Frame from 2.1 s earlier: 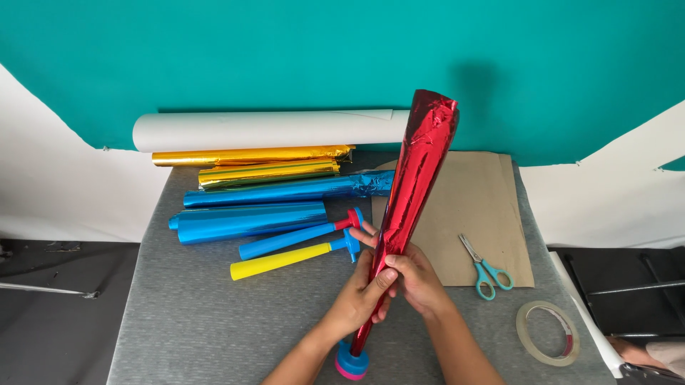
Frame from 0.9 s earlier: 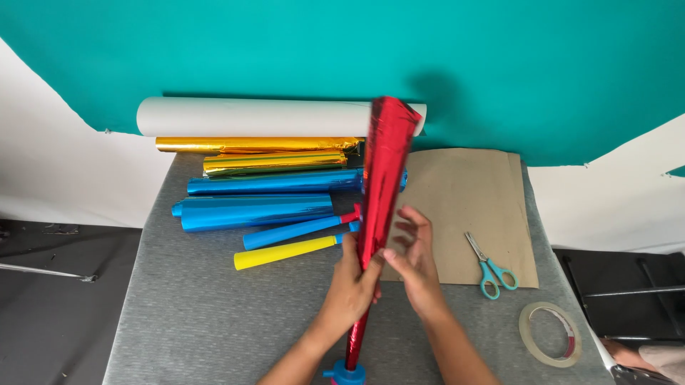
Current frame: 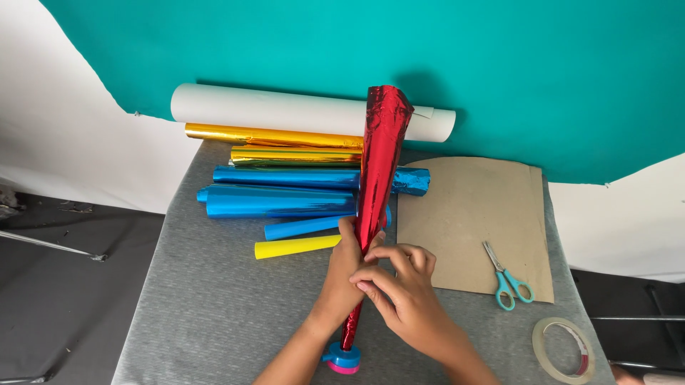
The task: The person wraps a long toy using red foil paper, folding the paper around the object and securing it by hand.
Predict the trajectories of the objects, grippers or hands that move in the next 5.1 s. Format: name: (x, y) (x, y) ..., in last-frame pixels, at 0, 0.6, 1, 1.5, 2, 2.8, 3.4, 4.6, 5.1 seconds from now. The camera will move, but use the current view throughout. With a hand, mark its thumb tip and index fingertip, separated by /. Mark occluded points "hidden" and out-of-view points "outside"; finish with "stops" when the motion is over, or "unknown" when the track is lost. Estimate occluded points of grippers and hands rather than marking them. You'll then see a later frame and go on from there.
toy horn wrapped in red foil: (370, 219) (377, 222) (381, 227) (376, 227) (379, 228) (385, 229) (391, 226) (386, 230) (389, 231)
left hand: (383, 240)/(369, 231) (391, 243)/(374, 237) (396, 258)/(377, 245) (388, 243)/(373, 242) (390, 246)/(377, 241) (394, 245)/(384, 236) (397, 242)/(392, 240) (393, 239)/(385, 240) (397, 244)/(387, 244)
right hand: (363, 283)/(356, 282) (371, 281)/(365, 287) (370, 281)/(373, 287) (377, 276)/(370, 276) (377, 281)/(372, 292) (394, 233)/(437, 194) (402, 230)/(428, 197) (396, 231)/(397, 230) (397, 233)/(421, 219)

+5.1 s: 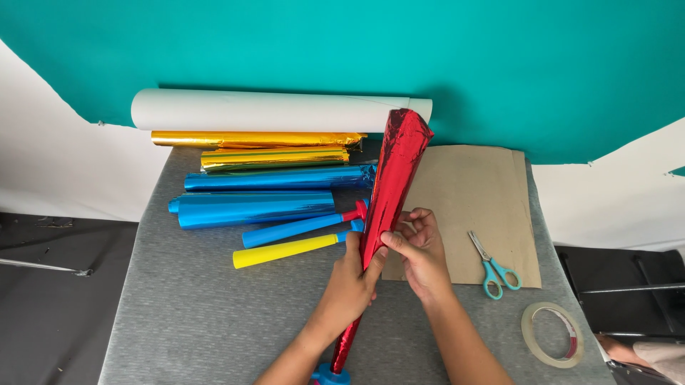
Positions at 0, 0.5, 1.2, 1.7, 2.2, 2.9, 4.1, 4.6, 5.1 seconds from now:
toy horn wrapped in red foil: (378, 235) (383, 240) (393, 247) (413, 218) (408, 236) (385, 218) (359, 209) (347, 225) (334, 220)
left hand: (386, 250)/(376, 249) (389, 248)/(386, 246) (381, 238)/(406, 248) (403, 269)/(390, 249) (399, 297)/(388, 269) (351, 262)/(350, 226) (329, 236)/(318, 216) (342, 239)/(329, 210) (331, 235)/(319, 206)
right hand: (386, 236)/(410, 219) (389, 231)/(408, 208) (396, 227)/(411, 204) (460, 201)/(499, 171) (482, 166)/(465, 156) (472, 172)/(463, 166) (448, 173)/(466, 145) (440, 185)/(445, 172) (422, 186)/(418, 176)

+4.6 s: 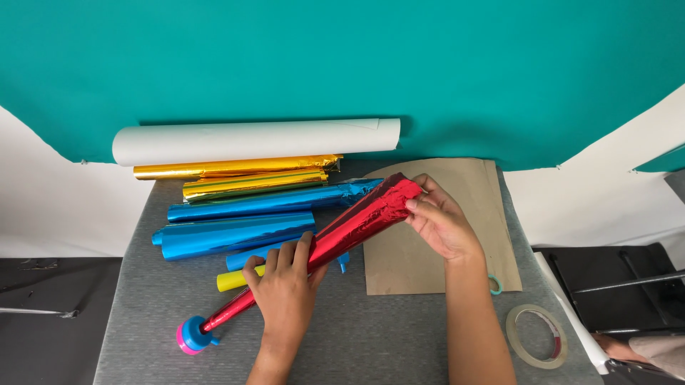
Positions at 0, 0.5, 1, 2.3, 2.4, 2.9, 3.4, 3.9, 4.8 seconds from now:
toy horn wrapped in red foil: (323, 247) (311, 244) (312, 248) (314, 253) (316, 255) (315, 254) (300, 257) (298, 256) (286, 262)
left hand: (321, 261)/(305, 234) (310, 258)/(296, 231) (312, 258)/(300, 233) (319, 260)/(304, 236) (319, 262)/(306, 238) (315, 262)/(306, 237) (306, 261)/(297, 235) (310, 258)/(293, 232) (303, 259)/(292, 243)
right hand: (407, 203)/(411, 190) (392, 205)/(387, 196) (397, 202)/(378, 210) (416, 215)/(406, 202) (411, 222)/(403, 213) (402, 226)/(410, 212) (383, 245)/(379, 238) (379, 230)/(374, 218) (367, 240)/(359, 227)

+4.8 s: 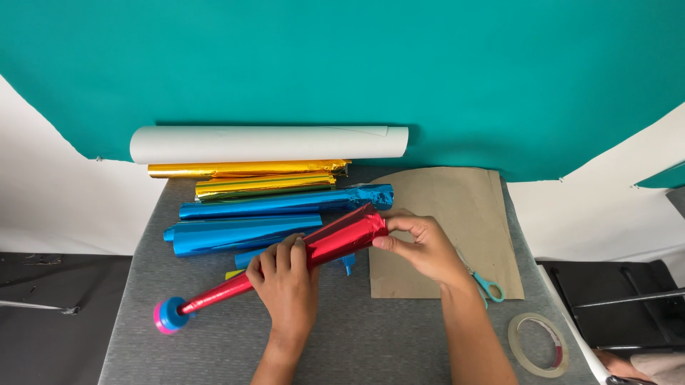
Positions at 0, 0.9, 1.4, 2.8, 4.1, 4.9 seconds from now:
toy horn wrapped in red foil: (295, 261) (268, 262) (273, 260) (273, 254) (285, 268) (285, 261)
left hand: (311, 260)/(302, 243) (302, 261)/(308, 247) (304, 260)/(319, 245) (325, 259)/(329, 250) (323, 261)/(337, 250) (342, 262)/(350, 257)
right hand: (376, 242)/(368, 229) (343, 287)/(349, 290) (367, 251)/(359, 239) (359, 249)/(345, 238) (367, 242)/(360, 239) (360, 258)/(358, 248)

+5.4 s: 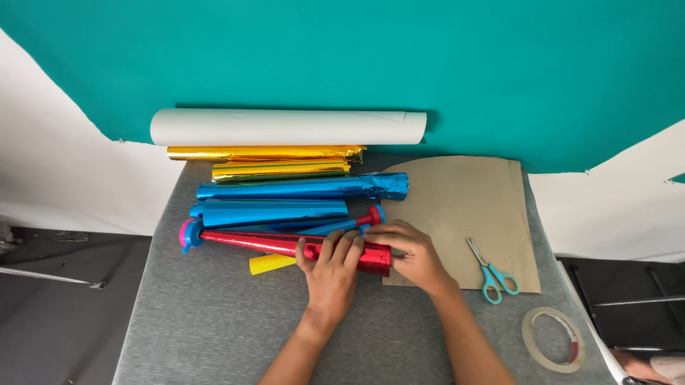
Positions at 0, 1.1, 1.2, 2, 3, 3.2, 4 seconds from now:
toy horn wrapped in red foil: (293, 248) (254, 242) (257, 242) (267, 238) (261, 239) (266, 238) (270, 253)
left hand: (349, 251)/(358, 240) (296, 232)/(270, 219) (300, 234)/(275, 220) (315, 230)/(294, 214) (336, 245)/(309, 216) (334, 242)/(310, 216) (344, 255)/(316, 229)
right hand: (372, 253)/(366, 236) (370, 240)/(361, 230) (362, 247)/(355, 238) (366, 237)/(360, 230) (379, 235)/(370, 225) (372, 244)/(367, 226) (371, 255)/(367, 236)

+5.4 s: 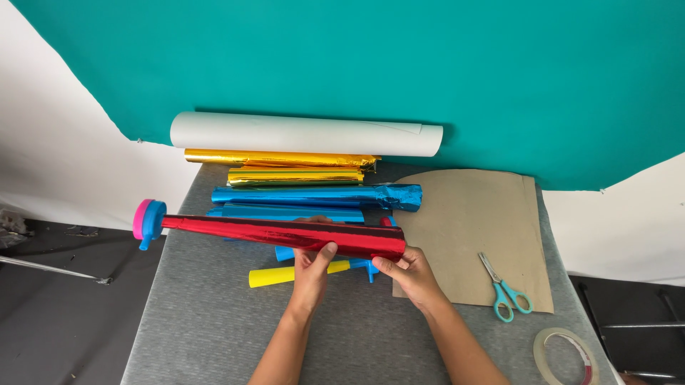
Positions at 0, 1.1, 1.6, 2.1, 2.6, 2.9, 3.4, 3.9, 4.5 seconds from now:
toy horn wrapped in red foil: (285, 234) (285, 228) (276, 234) (295, 227) (285, 224) (274, 226) (296, 210) (301, 203) (292, 215)
left hand: (336, 241)/(316, 218) (339, 239)/(311, 214) (332, 240)/(316, 216) (316, 226)/(304, 213) (277, 227)/(270, 204) (253, 231)/(261, 202) (317, 228)/(296, 195) (332, 228)/(312, 194) (323, 230)/(297, 210)
right hand: (372, 261)/(369, 246) (368, 262)/(365, 242) (375, 254)/(368, 236) (368, 257)/(372, 245) (383, 283)/(381, 257) (347, 276)/(368, 234) (359, 255)/(359, 234) (362, 254)/(360, 237) (348, 261)/(357, 242)

